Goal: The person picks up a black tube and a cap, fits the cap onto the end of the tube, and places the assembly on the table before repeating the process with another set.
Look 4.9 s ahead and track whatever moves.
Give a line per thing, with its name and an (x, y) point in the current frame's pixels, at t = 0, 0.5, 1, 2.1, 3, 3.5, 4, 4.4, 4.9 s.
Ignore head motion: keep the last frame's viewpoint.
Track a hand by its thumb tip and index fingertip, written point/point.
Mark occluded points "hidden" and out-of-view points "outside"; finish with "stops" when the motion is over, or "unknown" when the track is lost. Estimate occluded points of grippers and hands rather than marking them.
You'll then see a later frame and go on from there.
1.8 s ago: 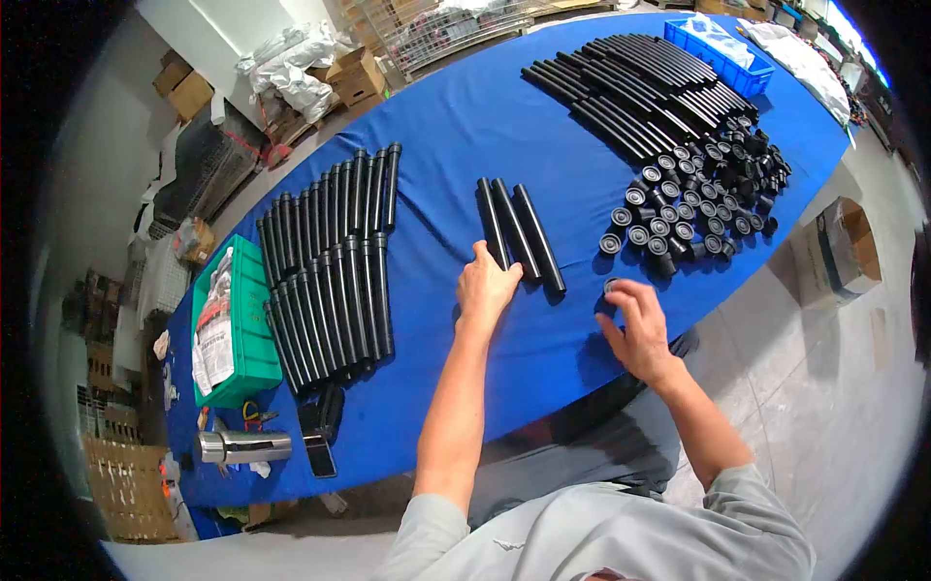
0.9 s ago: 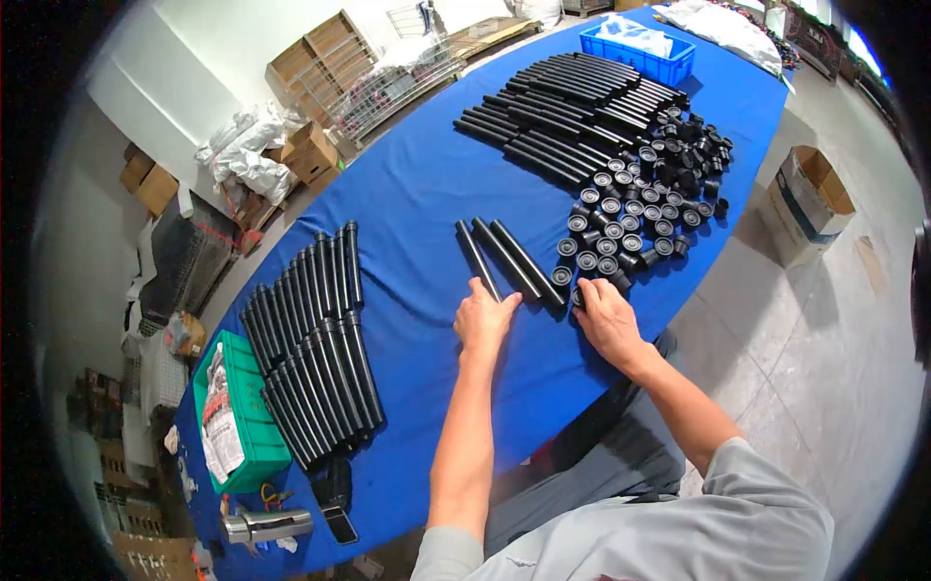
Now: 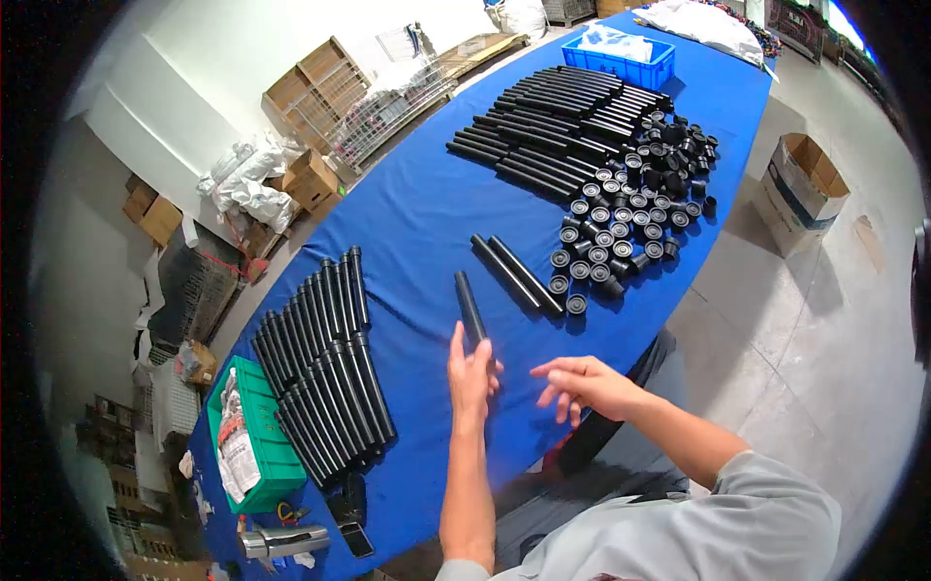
black tube: (474, 322) (501, 447) (490, 459) (458, 452) (494, 474) (496, 487) (513, 490) (503, 497) (502, 503)
left hand: (489, 340)/(476, 331) (525, 440)/(498, 412) (512, 453)/(485, 426) (395, 465)/(381, 452) (482, 505)/(480, 490) (483, 510)/(493, 497) (501, 525)/(514, 513) (497, 526)/(512, 512) (474, 522)/(495, 510)
right hand: (549, 377)/(533, 370) (516, 422)/(488, 386) (493, 497)/(483, 488) (524, 441)/(510, 432) (509, 471)/(492, 444) (507, 481)/(504, 461) (507, 497)/(497, 471) (507, 494)/(496, 474) (507, 483)/(504, 464)

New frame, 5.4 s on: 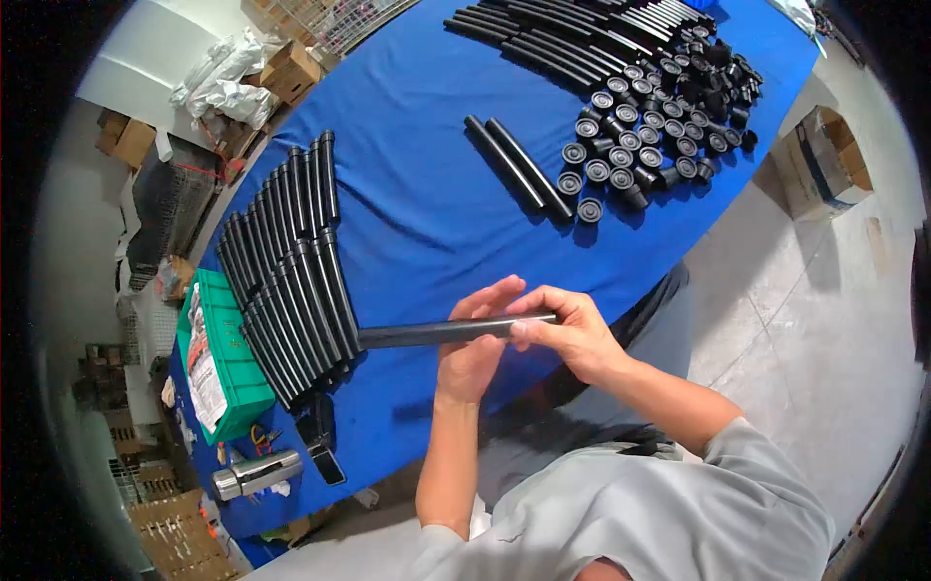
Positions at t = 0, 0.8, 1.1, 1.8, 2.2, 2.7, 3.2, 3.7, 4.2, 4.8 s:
black tube: (458, 331) (447, 317) (446, 318) (452, 322) (449, 323) (442, 319) (445, 317) (452, 287) stops
black round cap: (589, 211) (590, 211) (593, 212) (552, 291) (550, 294) (545, 294) (543, 292) (554, 280) stops
left hand: (490, 343)/(485, 290) (475, 308)/(473, 284) (471, 310)/(469, 286) (471, 320)/(473, 294) (472, 319)/(474, 298) (471, 313)/(470, 294) (470, 309)/(472, 291) (467, 275)/(478, 268) (464, 274)/(475, 269) (462, 275)/(464, 266)
right hand: (517, 330)/(511, 314) (575, 236)/(585, 204) (585, 231)/(591, 196) (544, 301)/(537, 279) (534, 311)/(528, 285) (527, 310)/(521, 287) (526, 309)/(521, 286) (528, 302)/(530, 271) (517, 297)/(517, 271) (515, 302)/(513, 266)

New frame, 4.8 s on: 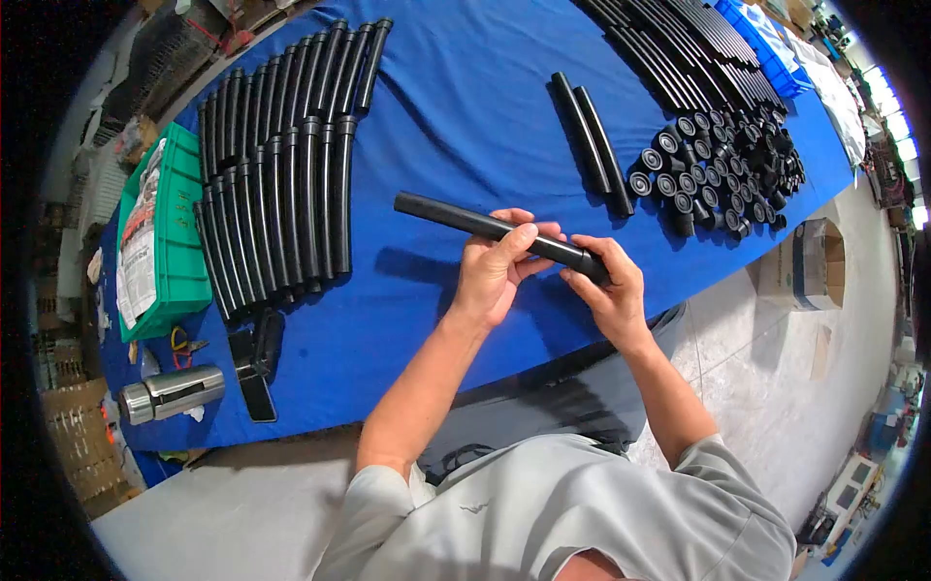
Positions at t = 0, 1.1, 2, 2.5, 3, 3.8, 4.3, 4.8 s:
black tube: (495, 229) (499, 233) (514, 232) (518, 231) (514, 235) stops
black round cap: (595, 266) (595, 268) (608, 271) (607, 274) (602, 284) stops
left hand: (525, 227)/(525, 218) (527, 235)/(526, 224) (513, 229)/(506, 212) (515, 225)/(511, 213) (523, 235)/(515, 215) (520, 235)/(516, 218) (529, 243)/(524, 222) (520, 238)/(515, 220)
right hand: (564, 276)/(576, 239) (572, 273)/(575, 250) (577, 277)/(584, 250) (578, 280)/(588, 249) (573, 288)/(569, 271) stops

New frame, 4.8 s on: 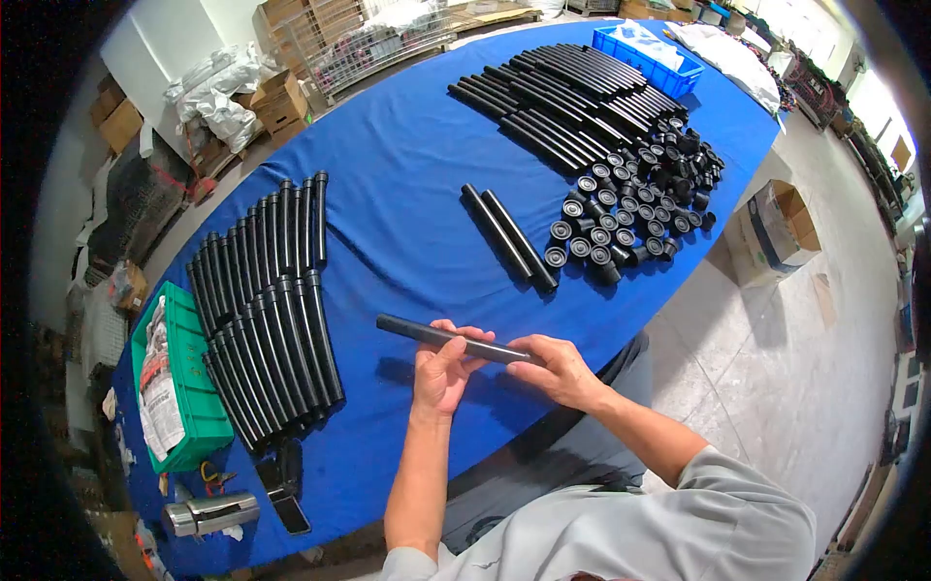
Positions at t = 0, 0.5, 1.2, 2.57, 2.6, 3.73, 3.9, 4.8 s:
right hand: (512, 368)/(512, 349) (513, 369)/(515, 343) (514, 366)/(518, 347) (517, 375)/(516, 360) (518, 374)/(517, 357) (517, 372)/(521, 347) (518, 378)/(515, 370) (520, 385)/(517, 365)

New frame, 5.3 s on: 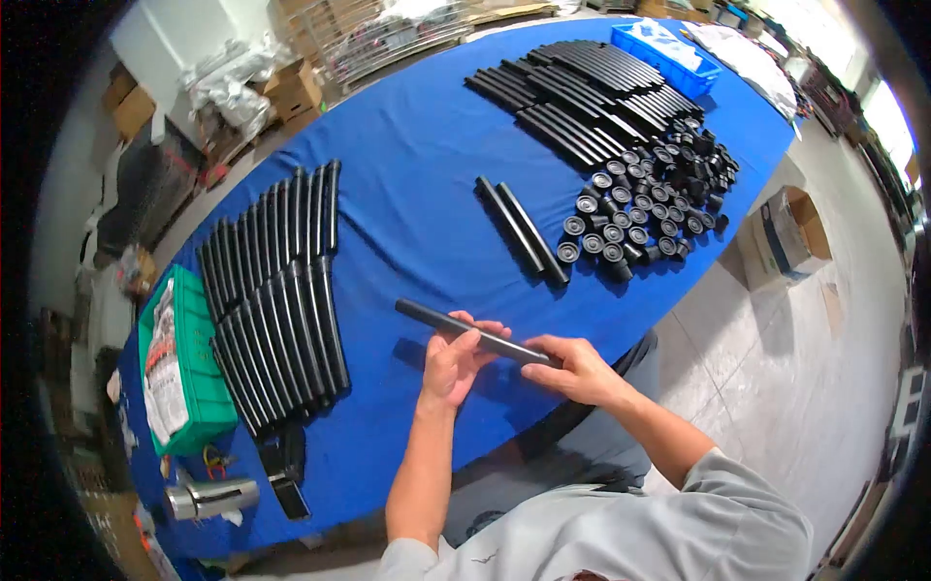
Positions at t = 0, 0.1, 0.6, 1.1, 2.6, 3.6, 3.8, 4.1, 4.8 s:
black tube: (474, 336) (471, 335) (456, 345) (454, 348) (455, 331) (460, 330) stops
black round cap: (551, 365) (547, 360) (526, 373) (524, 380) (534, 345) (541, 347) stops
left hand: (472, 332)/(470, 319) (465, 330)/(464, 317) (459, 331)/(461, 323) (464, 335)/(462, 323) (448, 330)/(443, 313) (468, 329)/(461, 316) stops
right hand: (525, 373)/(528, 342) (537, 371)/(540, 328) (679, 551)/(652, 540) (657, 544)/(625, 534) (513, 360)/(514, 343) (517, 357)/(521, 333) stops

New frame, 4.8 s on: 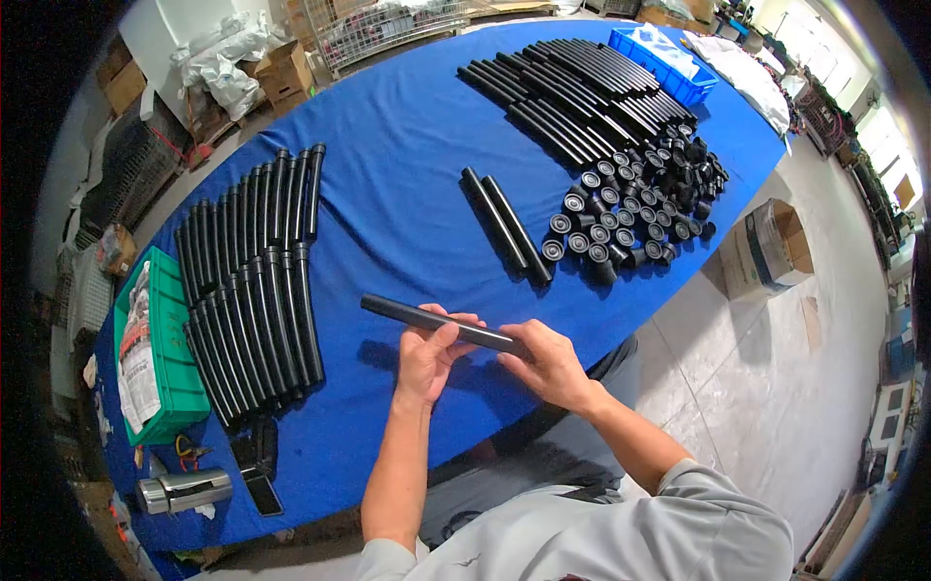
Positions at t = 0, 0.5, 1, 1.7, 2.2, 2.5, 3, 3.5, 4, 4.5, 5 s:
black tube: (444, 327) (448, 327) (456, 325) (424, 341) (276, 187) (284, 183) stops
black round cap: (522, 350) (530, 350) (538, 343) (496, 299) (289, 141) (297, 142) stops
black tube: (496, 218) (496, 218) (496, 218) (496, 218) (496, 218) (496, 218) (496, 218) (496, 218) (494, 218) (444, 239) (443, 240)
left hand: (452, 325)/(445, 311) (454, 327)/(447, 314) (449, 322)/(443, 307) (423, 365)/(411, 334) (286, 196)/(271, 202) (296, 183)/(282, 189) (295, 186)/(276, 180) (348, 172)/(328, 169) (511, 247)/(508, 212) (467, 238)/(435, 217) (461, 240)/(428, 216)
right hand: (501, 359)/(505, 329) (503, 359)/(503, 341) (511, 351)/(511, 329) (479, 316)/(471, 307) (414, 268)/(417, 259) (414, 268)/(417, 259) (413, 269)/(417, 259) (413, 276)/(418, 269) (499, 382)/(513, 376) (570, 261)/(552, 235) (565, 286)/(561, 268)

